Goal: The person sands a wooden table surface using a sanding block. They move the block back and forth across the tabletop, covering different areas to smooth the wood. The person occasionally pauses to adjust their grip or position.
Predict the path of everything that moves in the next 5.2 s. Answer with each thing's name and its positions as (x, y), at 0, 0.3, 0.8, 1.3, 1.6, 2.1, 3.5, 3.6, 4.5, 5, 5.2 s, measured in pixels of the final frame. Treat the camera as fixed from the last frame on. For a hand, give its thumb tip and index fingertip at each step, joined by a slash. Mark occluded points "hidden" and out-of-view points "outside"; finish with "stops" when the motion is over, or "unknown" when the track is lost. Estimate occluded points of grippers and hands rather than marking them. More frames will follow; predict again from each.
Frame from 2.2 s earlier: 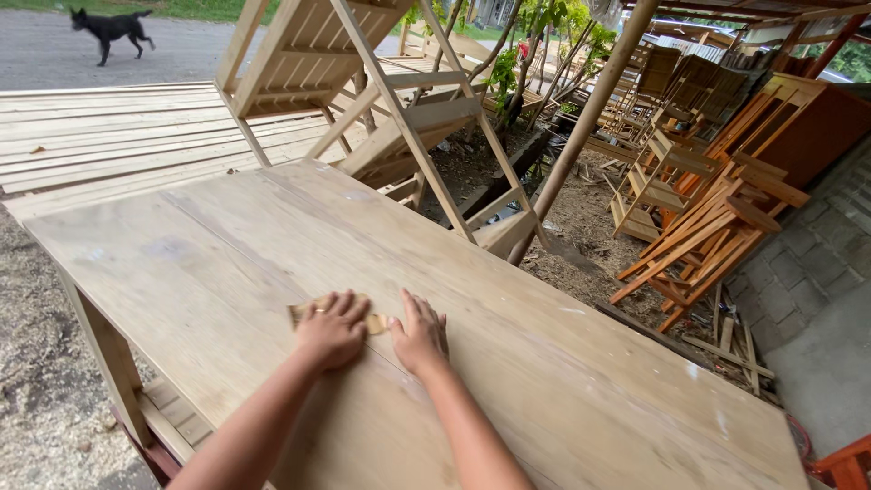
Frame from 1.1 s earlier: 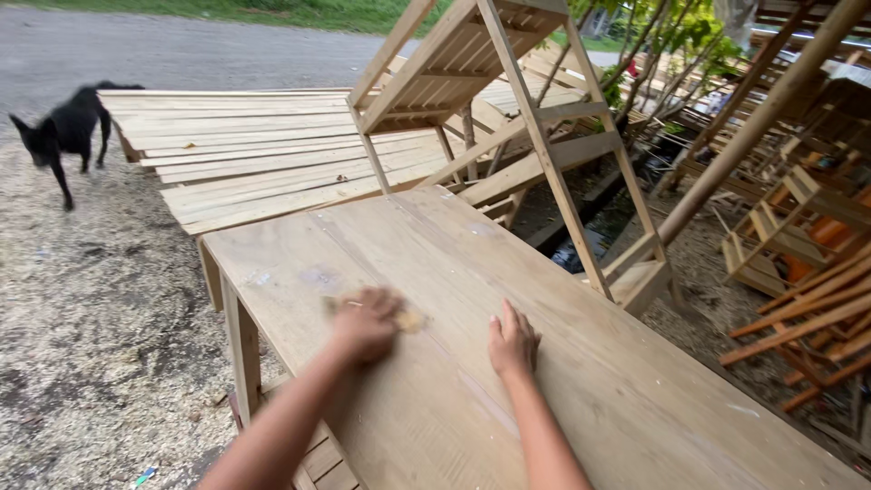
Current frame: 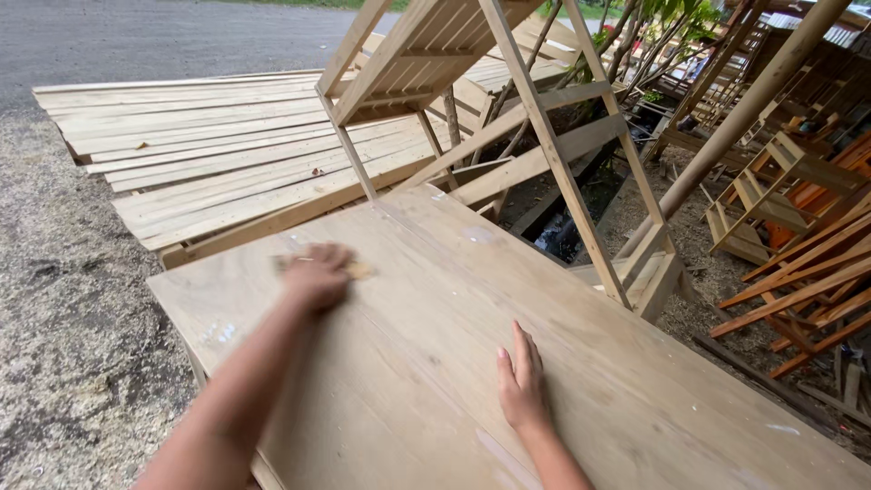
tan piece of sandpaper: (324, 268) (277, 238) (462, 298) (346, 243) (447, 272) (317, 248) (437, 326) (441, 318) (388, 284) (482, 292) (351, 330)
left hand: (342, 273)/(351, 252) (299, 232)/(293, 210) (474, 306)/(481, 303) (371, 246)/(373, 230) (467, 281)/(474, 260) (342, 246)/(337, 223) (373, 273)/(377, 251) (363, 268)/(359, 243) (348, 245)/(352, 234) (356, 252)/(360, 248) (338, 228)/(338, 221)
right hand: (503, 351)/(517, 322) (497, 358)/(509, 329) (512, 356)/(529, 330) (491, 336)/(506, 304) (505, 310)/(523, 291) (494, 304)/(507, 283) (438, 317)/(441, 291) (442, 306)/(447, 281) (353, 295)/(365, 270) (455, 298)/(471, 271) (341, 344)/(345, 305)

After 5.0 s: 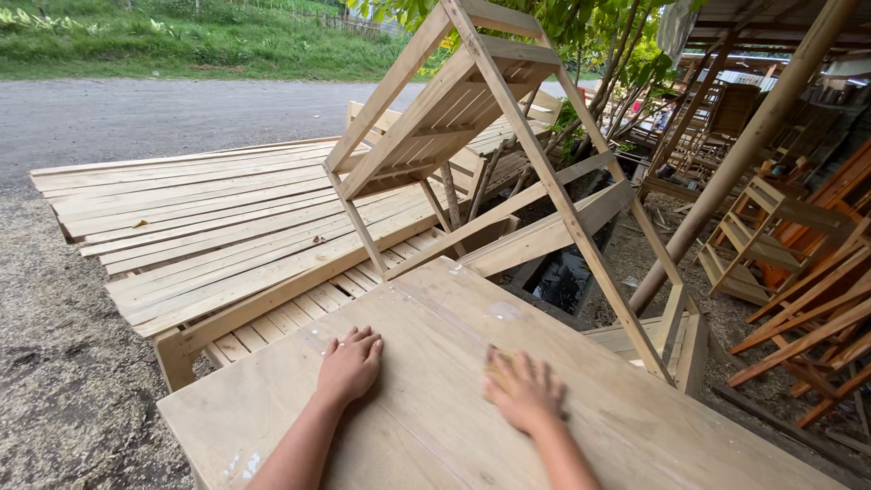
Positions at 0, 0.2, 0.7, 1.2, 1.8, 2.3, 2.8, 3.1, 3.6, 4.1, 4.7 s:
tan piece of sandpaper: (512, 373) (377, 427) (528, 357) (502, 358) (494, 408) (455, 464) (451, 430) (498, 407) outside (372, 395) (375, 440)
left hand: (380, 339)/(381, 332) (360, 315)/(358, 304) (363, 330)/(349, 299) (347, 342)/(335, 317) (380, 363)/(373, 332) (418, 394)/(419, 358) (408, 384)/(414, 356) (392, 402)/(394, 374) (327, 419)/(328, 383) (319, 405)/(318, 384) (310, 390)/(311, 382)
right hand: (484, 381)/(497, 350) (368, 446)/(369, 397) (500, 362)/(512, 335) (476, 374)/(480, 348) (476, 435)/(470, 400) outside/(427, 452) (407, 457)/(393, 409) (477, 420)/(486, 392) outside (332, 405)/(333, 367) (344, 460)/(335, 411)

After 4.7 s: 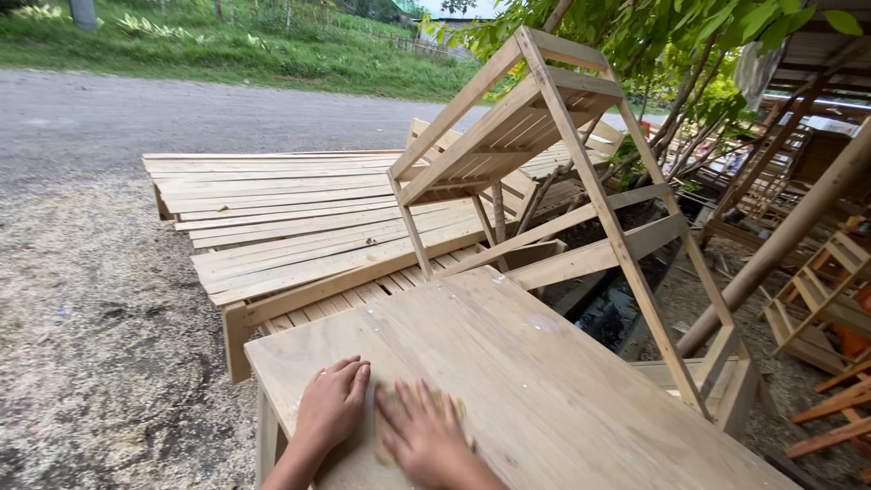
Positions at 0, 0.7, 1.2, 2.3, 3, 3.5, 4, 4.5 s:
tan piece of sandpaper: (415, 425) (326, 354) (373, 372) (299, 332) (306, 328) (468, 378) (299, 334) (415, 378)
left hand: (365, 368)/(365, 363) (346, 348)/(340, 317) (394, 374)/(389, 341) (328, 323)/(314, 298) (336, 324)/(319, 301) (506, 406)/(504, 369) (330, 331)/(313, 306) (441, 389)/(433, 357)
right hand: (386, 437)/(383, 392) (489, 362)/(482, 348) (478, 379)/(468, 359) (485, 377)/(477, 356) (505, 370)/(505, 355) (511, 374)/(511, 359) (487, 385)/(491, 366) (486, 394)/(482, 370)

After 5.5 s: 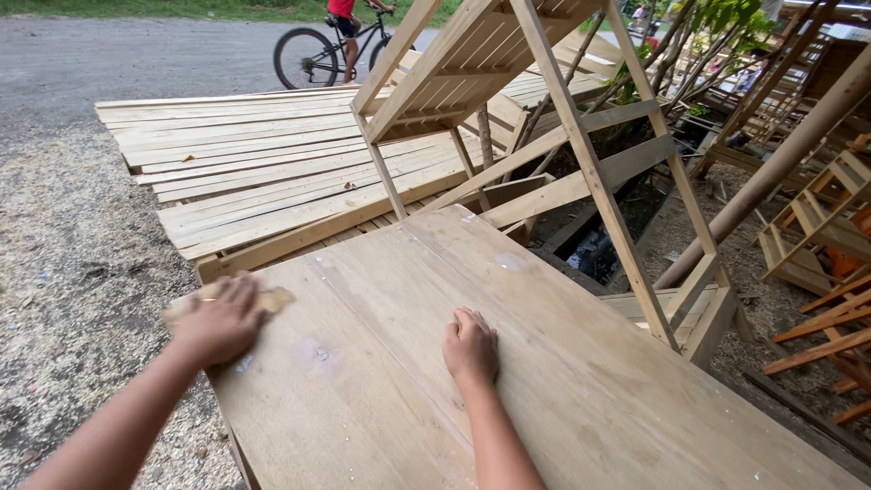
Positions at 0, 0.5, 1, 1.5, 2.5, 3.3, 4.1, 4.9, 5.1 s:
tan piece of sandpaper: (229, 302) (371, 303) (423, 365) (407, 276) (468, 433) (446, 459) (442, 379) (428, 373) (475, 474)
left hand: (271, 302)/(258, 271) (402, 309)/(397, 278) (450, 330)/(465, 304) (400, 305)/(399, 273) (409, 304)/(413, 283) (410, 311)/(417, 287) (408, 305)/(412, 280) (408, 300)/(407, 269) (412, 304)/(414, 276)
right hand: (454, 320)/(455, 309) (453, 319)/(462, 300) (432, 337)/(442, 307) (405, 292)/(426, 265) (458, 439)/(476, 392) (409, 467)/(425, 409) (404, 394)/(423, 346) (395, 390)/(412, 346) (432, 481)/(443, 425)

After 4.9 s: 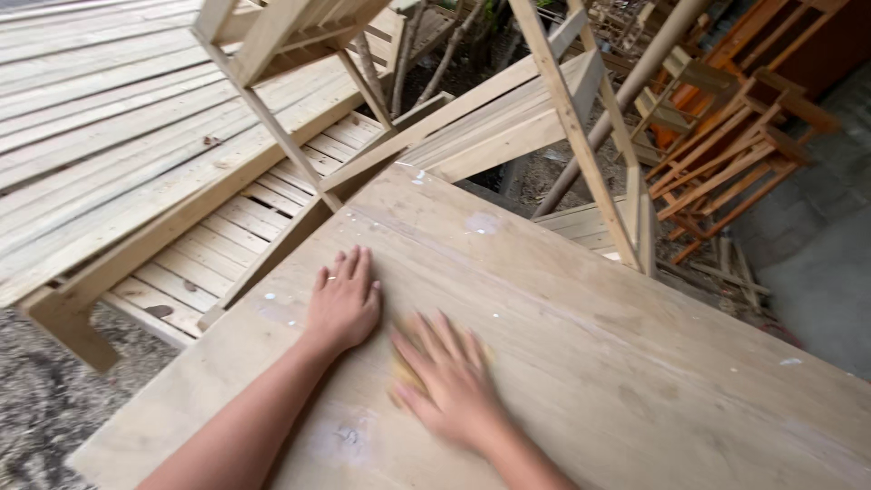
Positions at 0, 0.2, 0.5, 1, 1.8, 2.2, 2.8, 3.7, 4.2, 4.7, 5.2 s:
tan piece of sandpaper: (433, 362) (510, 443) (460, 268) (531, 481) (505, 456) (391, 218) (518, 445) (523, 454) (452, 250) (498, 314) (500, 303)
left hand: (376, 284)/(360, 247) (383, 288)/(371, 254) (379, 291)/(371, 259) (379, 295)/(372, 258) (358, 277)/(340, 244) (346, 278)/(331, 240) (357, 281)/(348, 252) (373, 284)/(355, 250) stops
right hand: (404, 393)/(404, 338) (468, 463)/(465, 410) (422, 275)/(435, 241) outside/(483, 457) (464, 450)/(464, 428) (346, 228)/(360, 188) (474, 481)/(475, 406) (478, 487)/(485, 413) (410, 252)/(427, 219) (453, 323)/(480, 279) (443, 294)/(472, 261)

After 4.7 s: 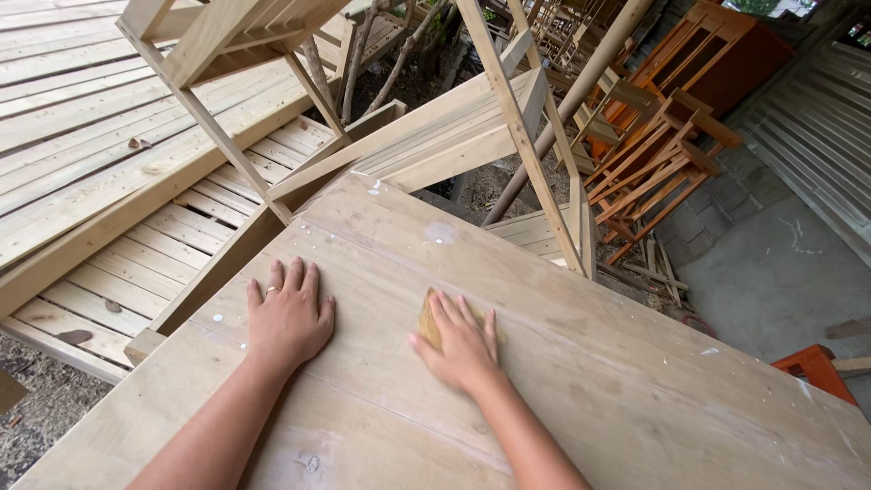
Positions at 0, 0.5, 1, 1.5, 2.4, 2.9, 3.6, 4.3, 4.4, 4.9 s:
tan piece of sandpaper: (455, 324) (455, 313) (447, 300) (444, 304) (421, 359) (394, 381) (439, 381) (440, 294) (432, 277) (334, 265)
left hand: (328, 298)/(309, 260) (328, 297)/(307, 260) (327, 298)/(307, 262) (329, 299)/(308, 262) (312, 296)/(308, 261) (313, 294)/(308, 260) (310, 298)/(309, 266) (274, 282)/(269, 258) (273, 280)/(265, 254) (272, 268)/(260, 246)
right hand: (411, 336)/(436, 290) (400, 307)/(427, 272) (390, 309)/(416, 268) (380, 311)/(405, 270) (381, 395)/(368, 357) (358, 391)/(347, 343) (394, 397)/(385, 348) (398, 283)/(401, 256) (384, 258)/(394, 232) (289, 277)/(294, 234)

